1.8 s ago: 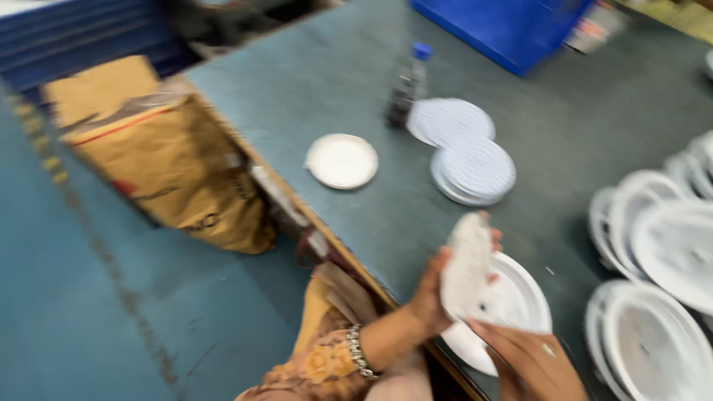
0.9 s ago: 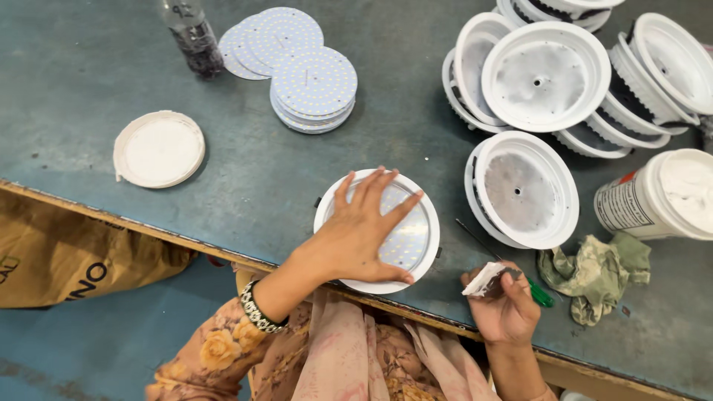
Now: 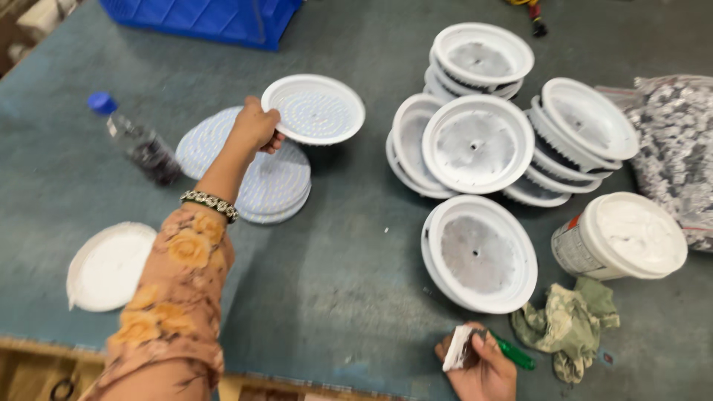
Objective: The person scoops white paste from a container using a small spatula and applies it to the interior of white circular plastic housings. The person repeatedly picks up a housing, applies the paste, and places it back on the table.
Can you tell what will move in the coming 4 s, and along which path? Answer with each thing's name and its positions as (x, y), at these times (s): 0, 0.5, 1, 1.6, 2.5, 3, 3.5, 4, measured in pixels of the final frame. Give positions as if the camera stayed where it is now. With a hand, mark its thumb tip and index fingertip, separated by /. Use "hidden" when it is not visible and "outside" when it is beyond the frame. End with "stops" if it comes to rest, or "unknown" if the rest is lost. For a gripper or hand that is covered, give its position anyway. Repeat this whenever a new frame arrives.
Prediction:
small metal spatula: (462, 346) (471, 361) (652, 228) (665, 224) (698, 218) outside (484, 258) (341, 298)
white round plastic housing: (313, 109) (342, 57) stops
round LED board: (313, 114) (333, 53) (333, 53) (333, 53) (333, 53) (333, 53) (333, 53) hidden
white round plastic housing: (481, 253) (481, 253) (468, 252) (334, 275) (346, 288) (412, 297) (444, 301) (337, 328)
left hand: (272, 115)/(264, 112) (398, 125)/(387, 123) (434, 220)/(425, 212) (285, 266)/(284, 251) (297, 276)/(295, 260) (362, 273)/(362, 261) (397, 275)/(395, 261) (294, 309)/(300, 293)
right hand: (482, 340)/(469, 328) (493, 353)/(480, 344) (689, 239)/(664, 228) (680, 230)/(667, 216) outside/(706, 212) outside (496, 263)/(491, 247) (363, 310)/(346, 297)

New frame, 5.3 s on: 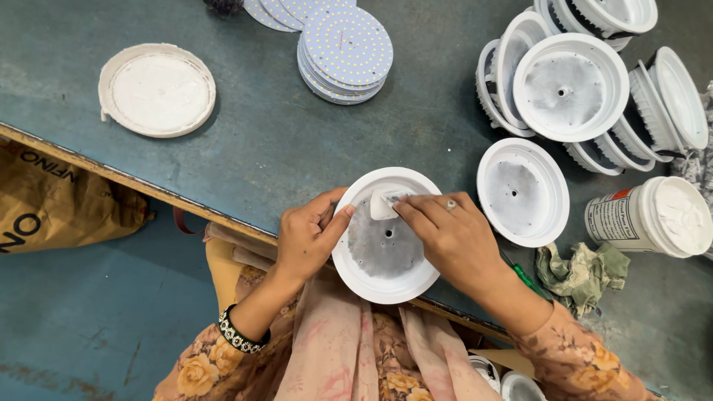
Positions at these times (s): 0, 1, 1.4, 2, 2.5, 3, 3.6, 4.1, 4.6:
small metal spatula: (392, 202) (411, 240) (406, 236) (353, 238) (372, 197) (399, 208) (427, 220) (406, 233) (406, 216)
white round plastic housing: (389, 235) (388, 232) (387, 234) (381, 233) (383, 233) (370, 228) (394, 239) (387, 230) (385, 231)
left hand: (349, 208)/(350, 190) (342, 206)/(341, 185) (342, 206)/(341, 186) (340, 202)/(339, 186) (342, 203)/(342, 184) (325, 203)/(323, 187) (365, 202)/(367, 180) (345, 194)/(352, 178) (345, 194)/(351, 176)
right hand: (425, 224)/(401, 203) (436, 263)/(417, 243) (431, 254)/(410, 239) (364, 265)/(350, 238) (407, 214)/(382, 200) (428, 226)/(414, 211) (444, 234)/(433, 215) (409, 262)/(401, 238) (429, 229)/(414, 217)

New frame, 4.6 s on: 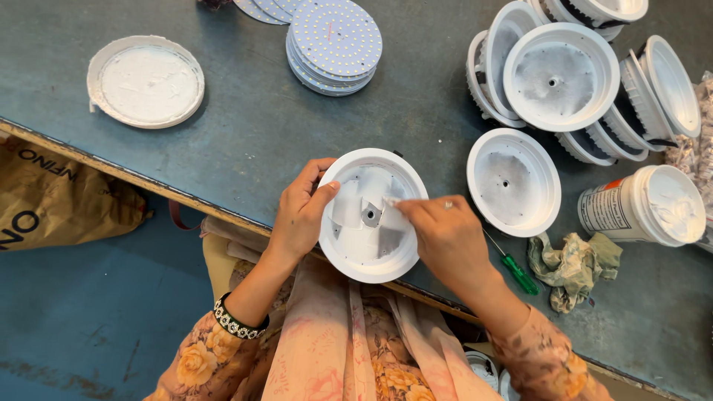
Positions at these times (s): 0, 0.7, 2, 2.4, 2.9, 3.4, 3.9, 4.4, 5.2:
small metal spatula: (394, 204) (386, 199) (366, 233) (427, 220) (436, 215) (440, 217) (400, 206) (384, 238) (702, 218)
white round plastic housing: (372, 215) (370, 216) (369, 217) (374, 211) (396, 216) stops
round LED board: (335, 38) (335, 38) (335, 38) (335, 38) (350, 49) (332, 42) (370, 193) (354, 187) (251, 178)
left hand: (334, 183)/(340, 166) (332, 186)/(339, 169) (333, 183)/(340, 167) (335, 177)/(340, 163) (391, 86)/outside (346, 44)/outside (351, 219)/(348, 113) (348, 217)/(317, 116) (242, 159)/(277, 136)
right hand: (416, 216)/(401, 204) (416, 211)/(395, 200) (386, 254)/(369, 236) (434, 231)/(427, 213) (454, 217)/(445, 207) (458, 222)/(449, 206) (424, 232)/(418, 209) (414, 260)/(402, 246) outside/(708, 210)

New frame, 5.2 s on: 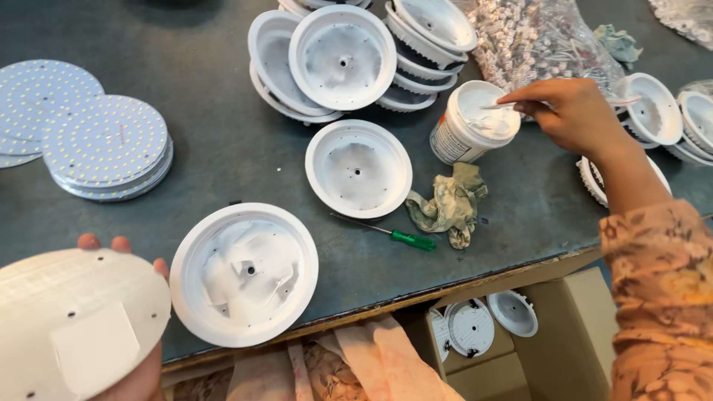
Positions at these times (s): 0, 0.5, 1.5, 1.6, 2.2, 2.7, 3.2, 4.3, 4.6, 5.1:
small metal spatula: (504, 106) (484, 114) (549, 87) (550, 92) (307, 246) (214, 288) (229, 259) (279, 261) (266, 273) (254, 294)
round LED board: (69, 317) (63, 325) (62, 324) (95, 315) (231, 313) (188, 352) (205, 350) (254, 328) (241, 323) (228, 319)
left hand: (39, 307)/(67, 259) (48, 308)/(66, 262) (28, 308)/(56, 257) (34, 308)/(75, 247) (177, 354)/(202, 219) outside/(199, 233) outside/(208, 231) (329, 384)/(201, 261) (319, 384)/(181, 256) (303, 390)/(189, 262)
right hand: (520, 110)/(504, 97) (505, 118)/(482, 114) (559, 93)/(560, 86) (560, 89)/(560, 82) (312, 252)/(304, 230) (248, 311)/(218, 299) (270, 273)/(245, 258) (278, 262)/(265, 248) (266, 275)/(252, 261) (252, 301)/(228, 281)

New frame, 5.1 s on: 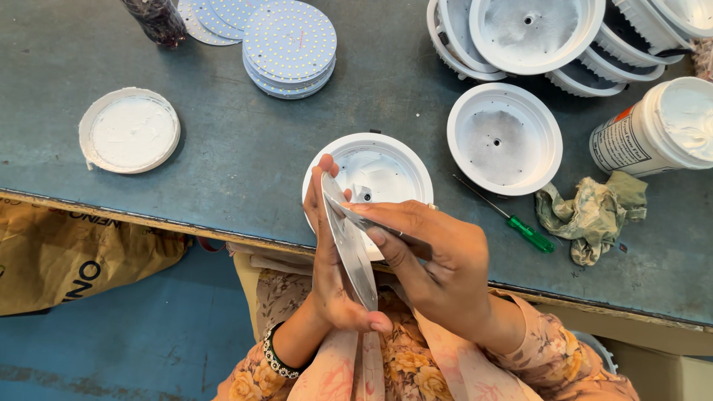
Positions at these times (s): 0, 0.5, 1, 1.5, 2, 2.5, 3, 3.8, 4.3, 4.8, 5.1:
small metal spatula: (381, 227) (353, 229) (347, 236) (340, 248) (340, 272) (343, 286) (341, 236) (293, 258) (302, 226) (271, 239) (285, 254)
round LED board: (350, 241) (343, 242) (332, 232) (328, 225) (322, 219) (310, 215) (318, 231) (303, 228) (301, 227) (299, 218) (297, 214)
left hand: (388, 331)/(327, 184) (360, 338)/(322, 175) (345, 319)/(310, 163) (325, 295)/(309, 166) (281, 267)/(310, 166) (254, 243)/(299, 157) (269, 286)/(321, 157) (239, 265)/(303, 162) (249, 269)/(303, 158) (238, 257)/(301, 155) (230, 249)/(300, 153)
right hand: (377, 233)/(365, 206) (365, 249)/(355, 223) (361, 258)/(349, 228) (356, 273)/(346, 245) (352, 288)/(338, 266) (361, 315)/(349, 292) (373, 257)/(360, 236) (323, 285)/(296, 267) (340, 226)/(316, 211) (313, 262)/(284, 247) (321, 280)/(295, 262)

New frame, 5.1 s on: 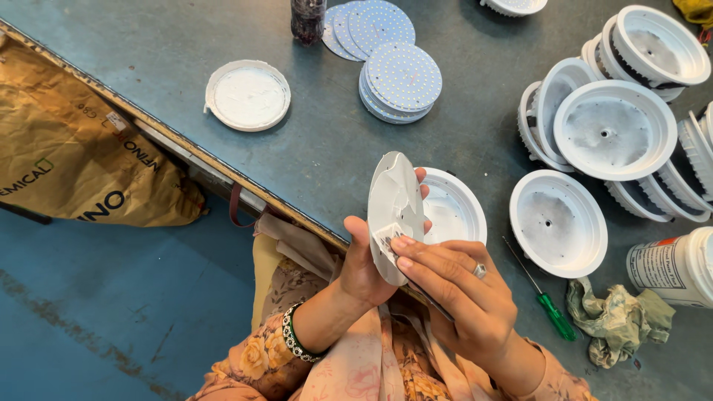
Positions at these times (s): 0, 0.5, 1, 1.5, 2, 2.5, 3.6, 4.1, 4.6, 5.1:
small metal spatula: (393, 245) (394, 275) (432, 219) (446, 270) (438, 225) (658, 238) outside outside outside (546, 260)
round LED board: (396, 218) (385, 213) (402, 231) (394, 226) (406, 224) (387, 217) (381, 215) (385, 213) (385, 218) (456, 241)
left hand: (344, 225)/(406, 171) (344, 211)/(391, 161) (356, 223)/(422, 171) (341, 214)/(412, 168) (352, 193)/(433, 174) (349, 185)/(403, 165) (353, 170)/(393, 148) (361, 165)/(400, 148) (396, 186)/(447, 181) (416, 206)/(479, 197)
right hand: (411, 278)/(408, 253) (399, 311)/(406, 288) (455, 240)/(454, 220) (469, 296)/(470, 275) (441, 263)/(439, 241) (675, 274)/(680, 250) outside outside outside (579, 286)/(575, 263)

